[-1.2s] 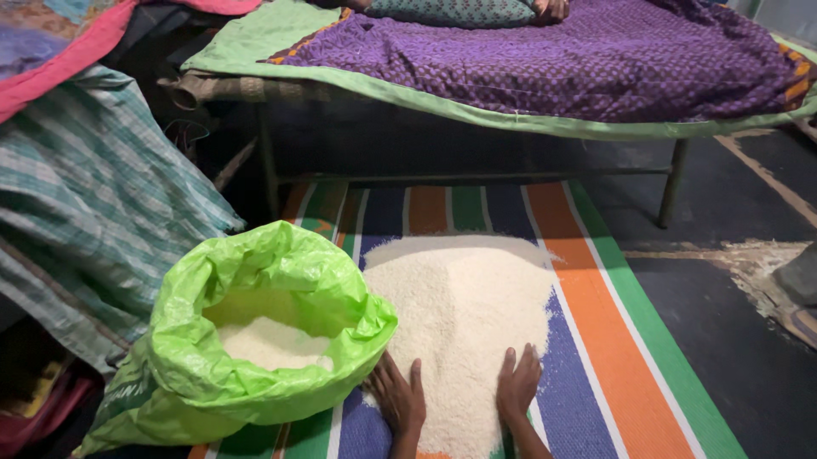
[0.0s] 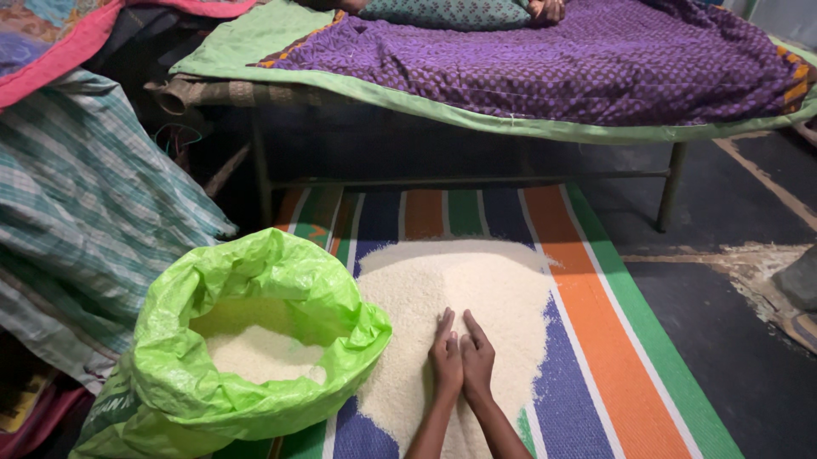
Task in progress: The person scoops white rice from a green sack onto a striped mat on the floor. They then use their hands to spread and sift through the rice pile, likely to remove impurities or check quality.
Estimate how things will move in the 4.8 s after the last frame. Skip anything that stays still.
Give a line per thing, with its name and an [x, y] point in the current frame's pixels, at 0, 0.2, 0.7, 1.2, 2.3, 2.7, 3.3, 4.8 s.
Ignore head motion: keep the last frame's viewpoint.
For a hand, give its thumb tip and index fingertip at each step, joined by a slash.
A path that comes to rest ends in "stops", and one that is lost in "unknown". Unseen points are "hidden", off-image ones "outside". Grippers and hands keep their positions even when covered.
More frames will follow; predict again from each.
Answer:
left hand: [453, 335]/[452, 313] [454, 328]/[453, 307] [454, 318]/[455, 298] [451, 311]/[455, 292] [303, 294]/[285, 296] [381, 292]/[358, 278] [436, 343]/[410, 322] [433, 312]/[438, 302]
right hand: [465, 340]/[467, 314] [464, 335]/[464, 309] [466, 325]/[463, 303] [471, 311]/[461, 292] [333, 298]/[328, 301] [463, 284]/[460, 289] [500, 317]/[505, 322] [457, 306]/[444, 299]

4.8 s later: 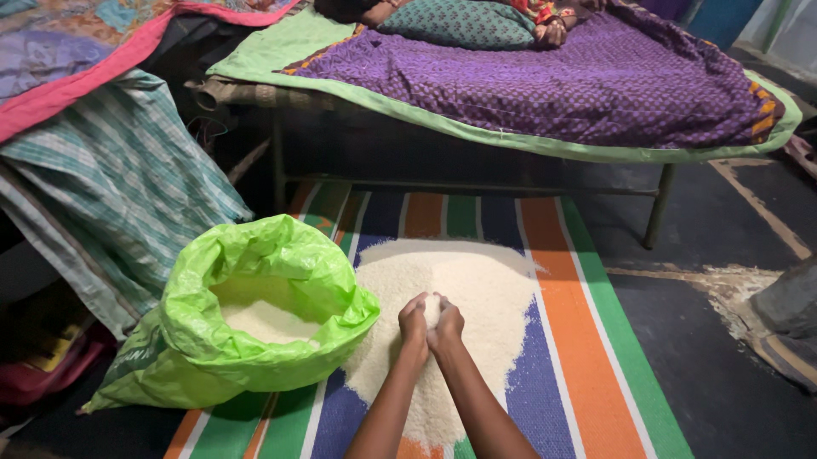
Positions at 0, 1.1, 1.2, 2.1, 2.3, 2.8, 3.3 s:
handful of white rice: [431, 310] [365, 280] [347, 284] hidden hidden hidden hidden
left hand: [422, 303]/[428, 294] [353, 275]/[356, 263] [336, 279]/[338, 266] [369, 276]/[352, 262] [414, 293]/[402, 273] [416, 326]/[401, 308] [414, 324]/[412, 316]
right hand: [445, 300]/[434, 292] [376, 266]/[361, 261] [357, 269]/[343, 262] [396, 263]/[388, 259] [456, 268]/[453, 266] [499, 306]/[496, 315] [450, 307]/[449, 304]

